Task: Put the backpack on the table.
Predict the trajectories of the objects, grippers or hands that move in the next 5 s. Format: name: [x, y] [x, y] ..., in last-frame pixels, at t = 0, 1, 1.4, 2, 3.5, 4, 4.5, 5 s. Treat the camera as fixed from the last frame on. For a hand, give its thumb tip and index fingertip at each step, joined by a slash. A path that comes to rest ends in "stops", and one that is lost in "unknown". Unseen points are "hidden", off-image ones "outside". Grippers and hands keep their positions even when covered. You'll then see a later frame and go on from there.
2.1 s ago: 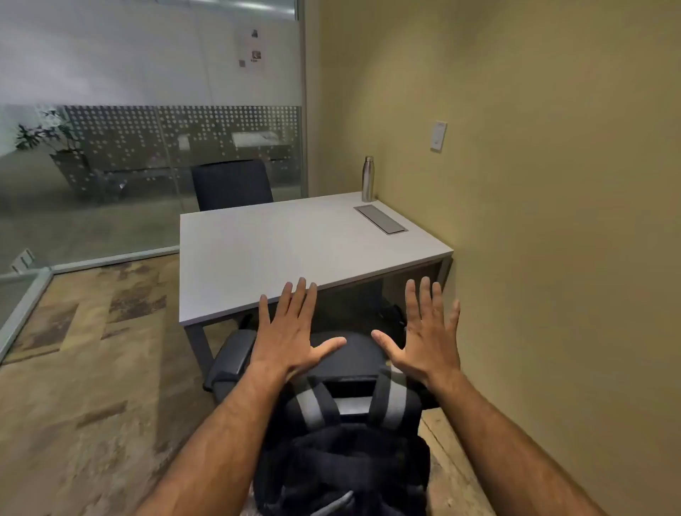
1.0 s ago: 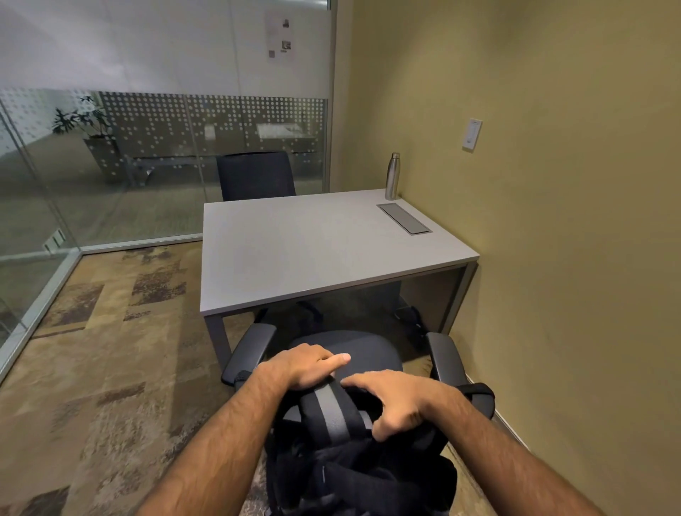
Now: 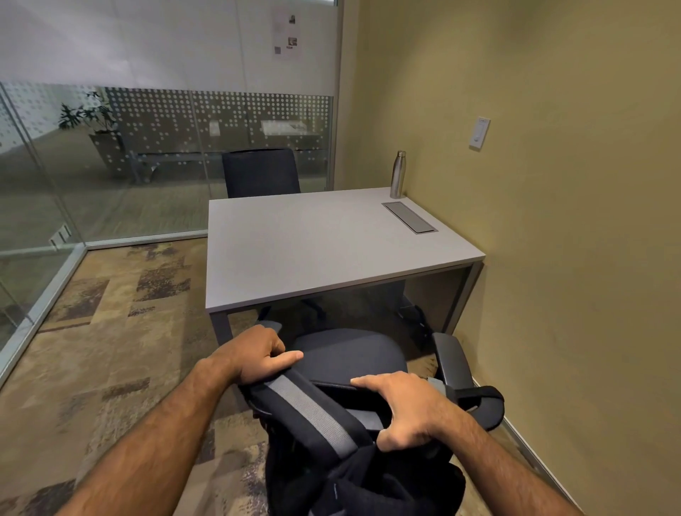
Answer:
black backpack with gray-striped straps: [360, 473] [405, 504] outside outside [610, 385] [594, 309] [568, 243] [527, 199]
left hand: [302, 355]/[262, 368] [363, 464]/[304, 434] [442, 489]/[376, 456] [614, 502]/[581, 458] [658, 299]/[627, 304] [572, 263]/[545, 256] [549, 207]/[531, 211] [493, 160]/[497, 166]
right hand: [379, 441]/[350, 376] [430, 392]/[470, 381] [493, 404]/[510, 409] [559, 359]/[551, 368] [651, 397]/[672, 384] [629, 285]/[650, 271] [599, 218]/[613, 207] [549, 165]/[558, 160]

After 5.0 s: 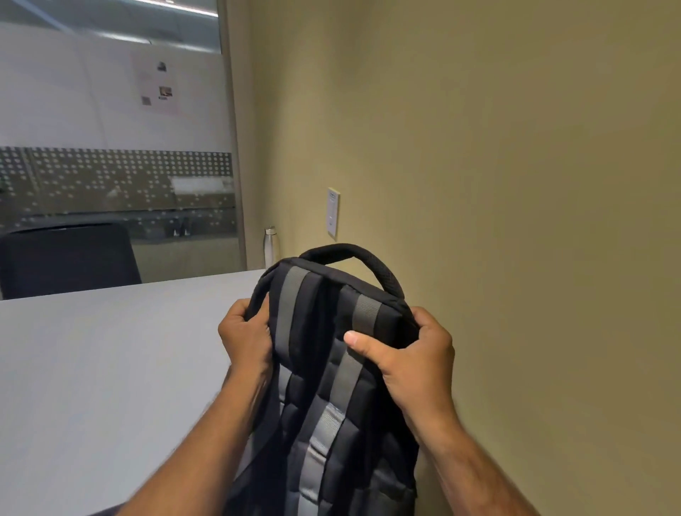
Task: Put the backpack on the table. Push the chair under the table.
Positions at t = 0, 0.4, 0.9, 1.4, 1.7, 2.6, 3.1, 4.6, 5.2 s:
black backpack with gray-striped straps: [325, 399] [298, 316] [302, 304] [305, 311] stops
left hand: [270, 291]/[264, 312] [265, 231]/[260, 238] [278, 237]/[277, 233] [293, 243]/[294, 242] [289, 239]/[292, 241] [300, 353]/[278, 312] [224, 488]/[205, 399] unknown
right hand: [343, 334]/[375, 313] [320, 279]/[358, 266] [317, 289]/[330, 286] [320, 296]/[332, 287] [323, 297]/[335, 291] [302, 366]/[337, 320] [252, 485]/[310, 390] unknown

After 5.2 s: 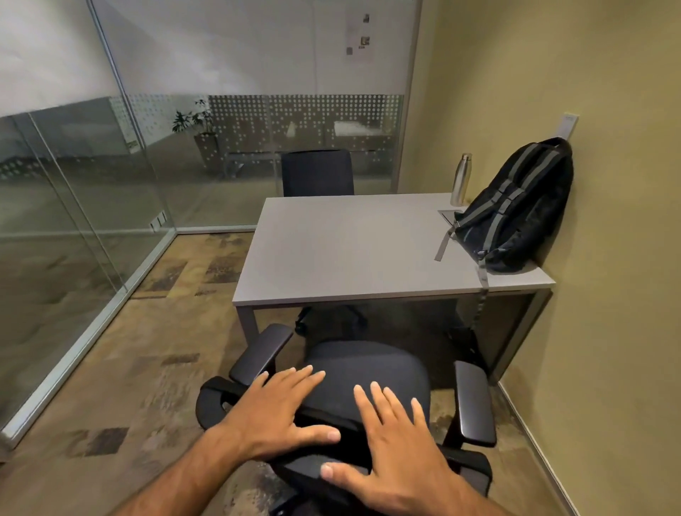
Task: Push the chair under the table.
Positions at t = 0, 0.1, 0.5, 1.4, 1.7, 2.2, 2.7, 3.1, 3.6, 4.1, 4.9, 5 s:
black office chair with armrests: [351, 431] [351, 431] [353, 429] [362, 398] [358, 379] [354, 370] [352, 373] [346, 372] [346, 372] [346, 372] [353, 370] [354, 370]
left hand: [338, 437]/[325, 372] [344, 451]/[332, 384] [362, 447]/[341, 398] [411, 370]/[369, 358] [406, 339]/[366, 333] [395, 316]/[361, 312] [393, 318]/[360, 313] [400, 298]/[366, 286] [427, 273]/[404, 245] [434, 286]/[410, 274] [432, 309]/[430, 312] [430, 310]/[430, 312]
right hand: [325, 465]/[361, 385] [328, 465]/[370, 396] [345, 464]/[377, 413] [399, 380]/[408, 349] [395, 350]/[404, 327] [383, 325]/[395, 310] [382, 325]/[392, 306] [411, 288]/[418, 265] [440, 279]/[453, 258] [438, 280]/[453, 272] [434, 311]/[435, 310] [434, 312]/[433, 312]

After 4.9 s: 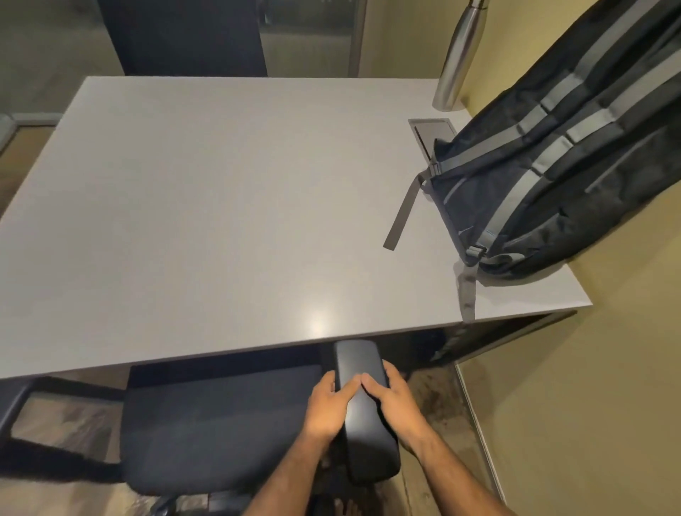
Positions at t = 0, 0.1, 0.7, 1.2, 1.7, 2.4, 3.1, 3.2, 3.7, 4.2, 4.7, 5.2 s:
black office chair with armrests: [229, 442] [230, 442] [227, 441] [226, 439] [226, 440] [208, 436] [208, 436] [208, 436] [208, 436] [208, 435] [222, 434] [234, 432]
left hand: [359, 380]/[355, 381] [357, 379]/[356, 380] [354, 370]/[352, 376] [349, 371]/[347, 386] [348, 369]/[343, 390] [312, 363]/[285, 319] [26, 407]/[18, 322] outside outside outside [13, 424]/[19, 428] [37, 432]/[42, 432]
right hand: [363, 381]/[368, 365] [363, 382]/[365, 369] [361, 381]/[360, 369] [354, 380]/[354, 377] [351, 373]/[355, 375] [311, 368]/[351, 322] [25, 411]/[118, 316] outside/[84, 322] outside/[3, 379] outside outside/[16, 426] [26, 462]/[46, 433]

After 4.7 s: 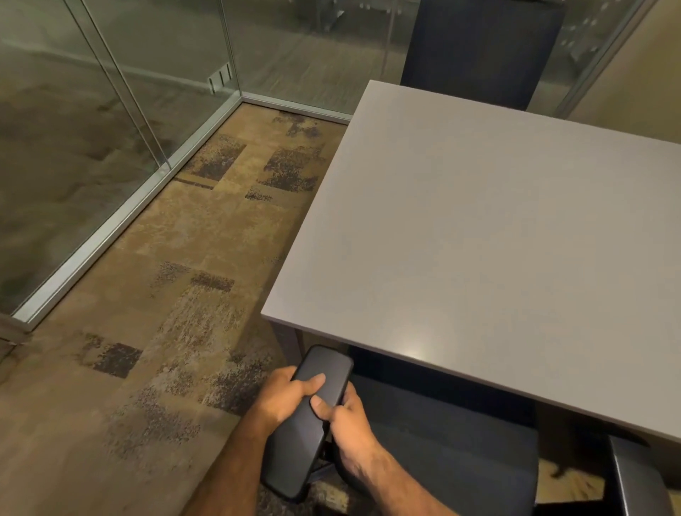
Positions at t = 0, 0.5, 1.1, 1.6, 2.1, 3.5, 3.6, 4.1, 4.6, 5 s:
black office chair with armrests: [438, 463] [437, 463] [434, 464] [434, 464] [434, 464] outside outside outside outside outside
left hand: [323, 379]/[318, 382] [319, 390]/[316, 390] [328, 389]/[303, 360] [391, 439]/[365, 388] unknown
right hand: [310, 403]/[319, 381] [310, 415]/[318, 392] [341, 412]/[368, 386] [506, 509]/[511, 436] unknown

